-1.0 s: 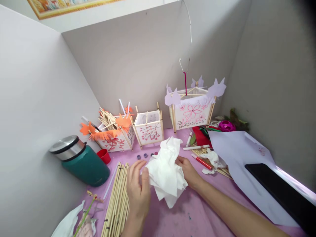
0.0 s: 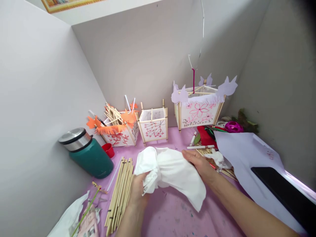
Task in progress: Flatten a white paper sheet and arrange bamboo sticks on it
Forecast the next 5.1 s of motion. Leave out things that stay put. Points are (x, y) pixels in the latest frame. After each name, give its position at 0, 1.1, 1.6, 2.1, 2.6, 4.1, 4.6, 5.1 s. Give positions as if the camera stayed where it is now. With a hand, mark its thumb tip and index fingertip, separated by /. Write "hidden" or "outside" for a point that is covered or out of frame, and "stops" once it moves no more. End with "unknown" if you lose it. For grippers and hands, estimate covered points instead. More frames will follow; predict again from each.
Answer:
crumpled white paper bundle: (147, 169) (148, 165) (148, 161) (147, 116) (154, 108) (152, 111) stops
white paper sheet: (183, 176) hidden (184, 189) (183, 190) (183, 190) (176, 184) (171, 181) (184, 183)
left hand: (152, 168)/(151, 161) (143, 161)/(141, 153) (151, 163)/(149, 157) (146, 124)/(135, 112) (148, 113)/(150, 104) (153, 182)/(151, 167) (147, 173)/(147, 170) (148, 160)/(146, 160)

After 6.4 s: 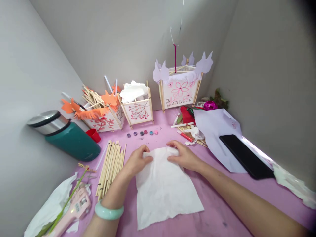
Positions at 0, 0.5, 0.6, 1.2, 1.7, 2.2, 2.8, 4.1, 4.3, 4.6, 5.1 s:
white paper sheet: (165, 188) (164, 175) (164, 175) (164, 175) (164, 175) (163, 177) (163, 150) (166, 173) (163, 174) (166, 176) (166, 176)
left hand: (150, 158)/(148, 155) (164, 172)/(164, 156) (170, 182)/(169, 163) (157, 176)/(153, 159) (160, 167)/(156, 154) (141, 183)/(138, 188) (138, 142)/(132, 135) (151, 154)/(148, 148) (139, 150)/(141, 150) (152, 155)/(154, 147) (166, 166)/(157, 152)
right hand: (171, 156)/(167, 147) (163, 166)/(160, 150) (157, 181)/(154, 158) (165, 172)/(164, 154) (164, 163)/(163, 149) (189, 173)/(194, 175) (192, 135)/(195, 139) (174, 160)/(175, 150) (165, 163)/(168, 147) (163, 163)/(164, 146) (172, 159)/(178, 145)

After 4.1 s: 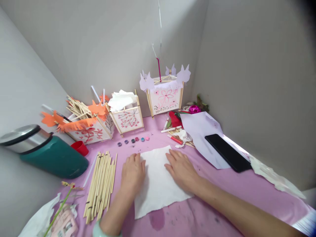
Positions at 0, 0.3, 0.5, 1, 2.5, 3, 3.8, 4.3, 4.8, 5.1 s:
left hand: (143, 162)/(140, 156) (131, 158)/(134, 159) (145, 163)/(147, 154) (159, 172)/(150, 158) (156, 175)/(150, 160) (157, 175)/(150, 160) (164, 195)/(156, 163) (160, 189)/(150, 161) (151, 169)/(138, 157) (146, 168)/(139, 156)
right hand: (167, 165)/(167, 154) (158, 169)/(160, 152) (156, 169)/(156, 152) (165, 164)/(169, 149) (314, 207)/(296, 205) (256, 235)/(256, 226) (141, 182)/(141, 161) (159, 165)/(165, 148) (159, 170)/(164, 152) (160, 211)/(149, 178)

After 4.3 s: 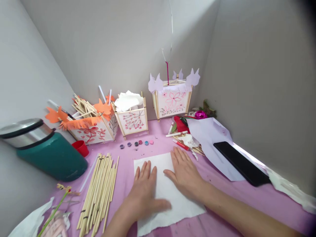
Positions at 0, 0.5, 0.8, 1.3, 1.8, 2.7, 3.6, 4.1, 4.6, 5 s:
bamboo stick: hidden hidden hidden hidden hidden hidden hidden hidden (117, 161) (148, 155)
left hand: (167, 199)/(155, 166) (156, 175)/(141, 161) (150, 173)/(143, 160) (145, 174)/(143, 160) (145, 174)/(143, 160) (165, 179)/(154, 164) (155, 182)/(148, 169) unknown
right hand: (164, 171)/(171, 153) (165, 176)/(170, 157) (167, 227)/(154, 185) outside outside (163, 177)/(159, 161) (162, 186)/(161, 165) (162, 187)/(161, 167) (163, 188)/(160, 169) (162, 172)/(160, 167)

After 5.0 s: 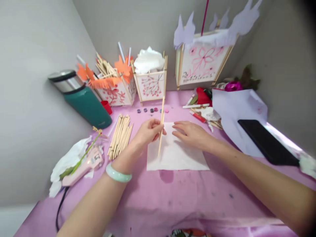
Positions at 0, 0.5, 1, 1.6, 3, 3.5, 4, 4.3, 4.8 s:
bamboo stick: (162, 115) (161, 116) (166, 118) (163, 122) (133, 122) stops
bamboo stick: (160, 142) (161, 137) (170, 134) (170, 139) (170, 141) (170, 141) (170, 141) (170, 142) (167, 142)
left hand: (167, 125)/(163, 127) (164, 127)/(163, 132) (166, 129)/(167, 135) (169, 135)/(163, 137) (116, 127)/(117, 131) (121, 131)/(123, 133) (126, 131)/(125, 134) (125, 132)/(125, 134) (117, 121)/(116, 128)
right hand: (173, 132)/(171, 130) (164, 122)/(167, 129) (169, 117)/(169, 124) (167, 119)/(167, 127) (164, 122)/(163, 128) (164, 123)/(163, 128) (164, 122)/(163, 129) (164, 123)/(163, 129) (161, 123)/(162, 130)

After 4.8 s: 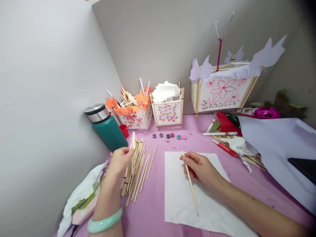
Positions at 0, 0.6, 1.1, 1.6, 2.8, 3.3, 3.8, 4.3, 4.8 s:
bamboo stick: (191, 183) (157, 161) (175, 170) (194, 165) (211, 168) stops
bamboo stick: (132, 150) (149, 162) (169, 163) (189, 163) (174, 187) (176, 188) (176, 188) (170, 182) (176, 181)
bamboo stick: (134, 151) (160, 173) (160, 173) (160, 173) (160, 173) (163, 169) (160, 161) (156, 155) (156, 155)
bamboo stick: (133, 146) (156, 159) (175, 164) (198, 165) (192, 160) stops
left hand: (134, 150)/(133, 156) (160, 159)/(162, 162) (168, 173)/(172, 171) (137, 154)/(137, 154) (179, 177)/(174, 181) (161, 165)/(160, 170) (156, 166)/(156, 168) (164, 170)/(165, 175) (169, 176)/(168, 179)
right hand: (181, 156)/(182, 164) (152, 151)/(152, 154) (169, 156)/(169, 163) (187, 168)/(187, 174) (179, 169)/(186, 180) (175, 167)/(178, 177) (174, 167)/(177, 177) (170, 167)/(173, 174) (178, 171)/(180, 177)

